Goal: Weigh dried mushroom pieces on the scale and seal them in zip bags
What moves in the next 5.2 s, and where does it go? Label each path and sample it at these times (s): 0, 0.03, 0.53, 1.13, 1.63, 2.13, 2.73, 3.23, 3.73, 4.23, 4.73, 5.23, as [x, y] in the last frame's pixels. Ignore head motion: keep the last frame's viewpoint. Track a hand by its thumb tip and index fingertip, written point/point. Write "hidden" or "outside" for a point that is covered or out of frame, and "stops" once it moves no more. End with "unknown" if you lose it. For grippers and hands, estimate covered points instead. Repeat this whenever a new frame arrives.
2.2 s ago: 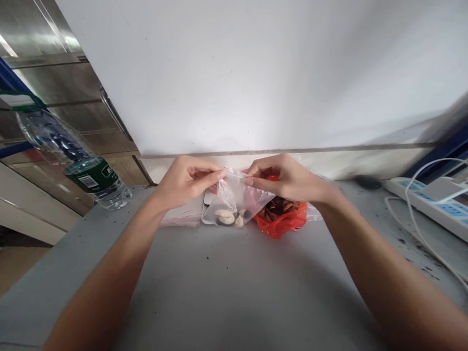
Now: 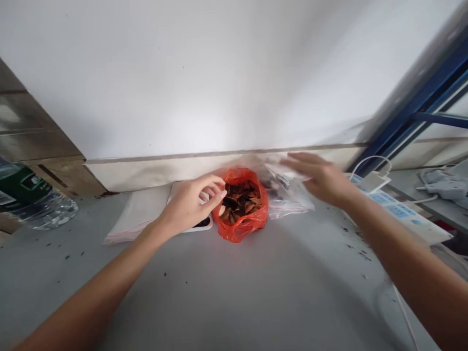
handful of dark and tan mushroom pieces: hidden hidden hidden hidden hidden hidden hidden [243, 182] [192, 199] [190, 198] [188, 199] [186, 198]
left hand: [225, 192]/[224, 191] [226, 194]/[225, 193] [211, 196]/[208, 208] [190, 201]/[185, 212] [190, 202]/[193, 209] [190, 203]/[192, 210] [187, 204]/[188, 210] [184, 198]/[186, 201] [165, 203]/[170, 200] [177, 210]/[169, 207] [182, 208]/[174, 204] [168, 202]/[161, 205]
right hand: [292, 177]/[273, 167] [287, 185]/[271, 172] [255, 175]/[251, 179] [233, 215]/[232, 203] [245, 210]/[233, 207] [247, 206]/[238, 205] [252, 201]/[245, 204] [242, 178]/[234, 174] [189, 192]/[181, 190] [183, 186]/[187, 181] [186, 187]/[189, 181] [198, 190]/[198, 188]

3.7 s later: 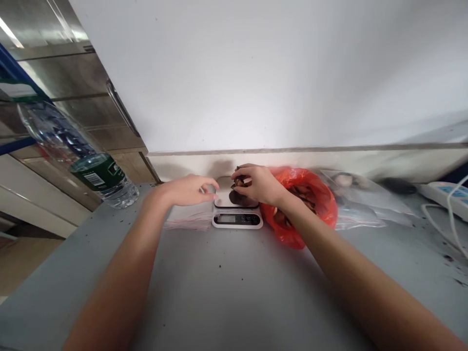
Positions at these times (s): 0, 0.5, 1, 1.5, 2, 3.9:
left hand: [218, 195]/[217, 192] [227, 203]/[216, 199] [231, 202]/[221, 196] [220, 195]/[211, 197] [218, 195]/[209, 198] [203, 192]/[201, 184]
right hand: [238, 187]/[229, 183] [233, 180]/[236, 175] [237, 181]/[239, 175] [250, 185]/[251, 183] [247, 188]/[236, 187] [239, 189]/[217, 177]

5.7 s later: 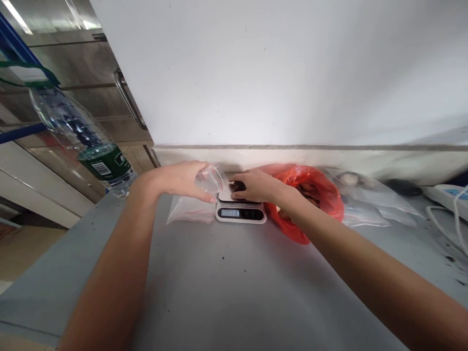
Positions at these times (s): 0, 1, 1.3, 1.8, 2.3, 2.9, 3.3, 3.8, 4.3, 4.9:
handful of dark and tan mushroom pieces: [237, 187] [251, 175] [247, 174] [243, 173] [240, 162] [235, 159] [233, 155] [224, 184] [227, 187] [256, 201]
clear zip bag: [207, 185] [224, 185] [224, 182] [224, 182] [215, 184] [216, 184] [219, 180] [224, 177] [230, 173] [258, 177]
left hand: [217, 195]/[212, 170] [231, 200]/[230, 178] [236, 195]/[230, 177] [241, 195]/[233, 173] [241, 182]/[240, 170] [235, 170]/[231, 163] [236, 169]/[233, 155] [240, 163]/[239, 151] [235, 136]/[247, 146] [262, 152]/[258, 150]
right hand: [235, 195]/[228, 190] [240, 182]/[226, 177] [239, 184]/[233, 171] [241, 181]/[235, 180] [225, 173]/[222, 172] [232, 167]/[227, 158] [231, 161]/[227, 154] [239, 153]/[228, 159] [242, 170]/[249, 168] [288, 169]/[305, 166]

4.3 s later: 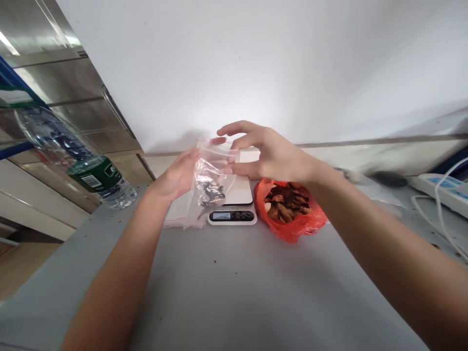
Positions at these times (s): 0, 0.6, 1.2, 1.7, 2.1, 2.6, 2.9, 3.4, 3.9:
handful of dark and tan mushroom pieces: [211, 193] [240, 204] [266, 204] [257, 209] [261, 207] [252, 204] [251, 207] [258, 211] [257, 209]
clear zip bag: [212, 179] [239, 181] [258, 181] [259, 188] [258, 191] [251, 191] [251, 193] [255, 195] [255, 194]
left hand: [209, 145]/[229, 152] [239, 157]/[238, 155] [236, 159]/[229, 164] [246, 161]/[241, 169] [249, 166]/[243, 175] [244, 165]/[243, 174] [245, 168]/[241, 172] [249, 169]/[247, 177] [250, 169]/[251, 175]
right hand: [222, 175]/[231, 173] [261, 173]/[281, 168] [278, 162]/[292, 161] [267, 177]/[272, 176] [261, 178]/[271, 180] [254, 179]/[263, 184] [263, 172]/[268, 183] [258, 176]/[270, 184] [258, 174]/[268, 181]

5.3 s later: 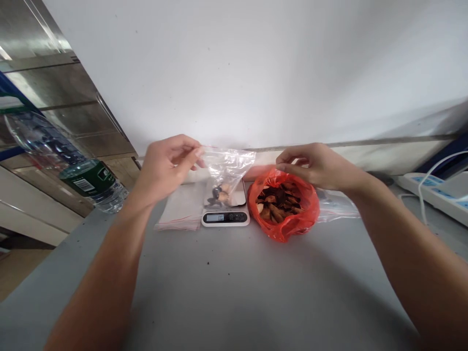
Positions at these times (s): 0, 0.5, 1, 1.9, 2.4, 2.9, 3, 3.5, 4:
handful of dark and tan mushroom pieces: [219, 195] [225, 220] [331, 146] [329, 166] [328, 176] stops
clear zip bag: [226, 175] [246, 197] [323, 150] [327, 169] [330, 179] stops
handful of brown mushroom pieces: hidden hidden hidden hidden hidden hidden [284, 190] [241, 175] [232, 189]
left hand: [206, 153]/[207, 159] [260, 163]/[266, 170] [283, 194]/[286, 184] [272, 207]/[275, 211] [230, 199]/[230, 206] [233, 201]/[234, 205] [234, 200]/[235, 204] [207, 194]/[209, 189] [192, 201]/[201, 194]
right hand: [273, 167]/[281, 174] [257, 206]/[255, 220] [369, 163]/[338, 153] [292, 183]/[285, 168] [282, 204]/[277, 200] [282, 198]/[279, 197] [282, 197]/[282, 199] [240, 187]/[232, 180] [221, 193]/[217, 179]

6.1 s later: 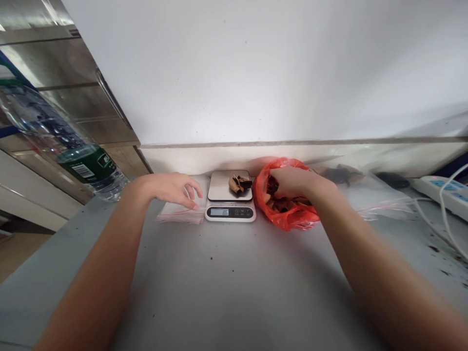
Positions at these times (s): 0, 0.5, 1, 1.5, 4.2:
small dried mushroom piece: hidden hidden [262, 172] [232, 184] [230, 192]
left hand: [197, 208]/[199, 201] [198, 208]/[200, 200] [198, 208]/[201, 199] [197, 206]/[202, 197] [194, 191]/[189, 183]
right hand: [276, 195]/[273, 195] [287, 192]/[278, 194] [267, 179]/[260, 183] [226, 182]/[232, 189] [275, 177]/[279, 181]

